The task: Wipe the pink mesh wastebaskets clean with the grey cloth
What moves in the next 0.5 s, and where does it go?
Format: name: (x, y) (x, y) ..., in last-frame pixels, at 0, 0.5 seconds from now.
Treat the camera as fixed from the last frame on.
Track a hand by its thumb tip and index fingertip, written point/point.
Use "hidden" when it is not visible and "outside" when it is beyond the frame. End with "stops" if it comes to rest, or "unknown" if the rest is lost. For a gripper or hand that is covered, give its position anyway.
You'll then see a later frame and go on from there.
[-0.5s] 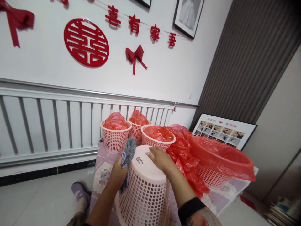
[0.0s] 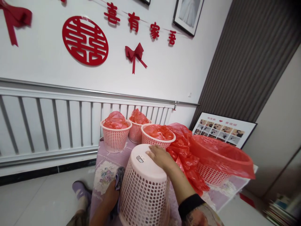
grey cloth: (126, 172) (125, 184)

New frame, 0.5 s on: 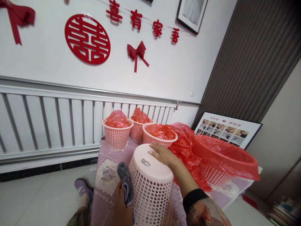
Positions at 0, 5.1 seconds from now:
grey cloth: (126, 183) (145, 144)
pink mesh wastebasket without a liner: (150, 187) (149, 181)
left hand: (129, 197)/(124, 183) (135, 150)/(133, 144)
right hand: (149, 151)/(149, 145) (147, 145)/(145, 137)

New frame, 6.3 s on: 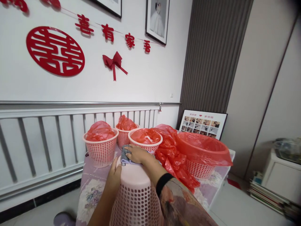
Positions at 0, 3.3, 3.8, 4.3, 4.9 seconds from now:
grey cloth: (127, 155) (112, 168) (125, 153) (144, 150) (151, 167)
pink mesh wastebasket without a liner: (136, 193) hidden (143, 191) (146, 192) (143, 194)
right hand: (126, 155)/(123, 148) (113, 164)/(109, 163) (127, 152)/(123, 149) (146, 149)/(144, 147) (154, 181)/(151, 167)

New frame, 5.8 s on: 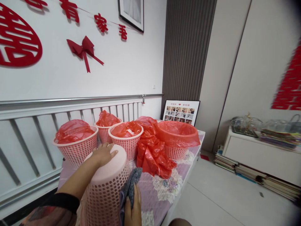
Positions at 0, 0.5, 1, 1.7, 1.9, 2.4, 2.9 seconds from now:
grey cloth: (130, 188) (132, 187) (114, 178) (121, 166) (130, 183) (124, 168) (133, 193)
pink mesh wastebasket without a liner: (108, 187) (105, 190) (103, 191) (102, 192) (105, 190) (102, 191) (104, 192)
left hand: (117, 150)/(113, 144) (114, 155)/(114, 147) stops
right hand: (130, 197)/(133, 184) (131, 193)/(133, 181) (105, 203)/(112, 183) (123, 171)/(126, 159) (130, 170)/(128, 165) (124, 178)/(126, 165) (134, 198)/(135, 188)

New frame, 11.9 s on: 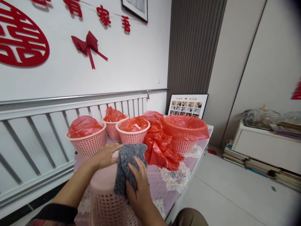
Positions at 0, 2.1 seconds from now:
grey cloth: (129, 165) (137, 172)
pink mesh wastebasket without a liner: (113, 190) (112, 172)
left hand: (122, 158)/(125, 147) (110, 151)/(105, 144)
right hand: (128, 181)/(128, 166) (137, 179)/(137, 171)

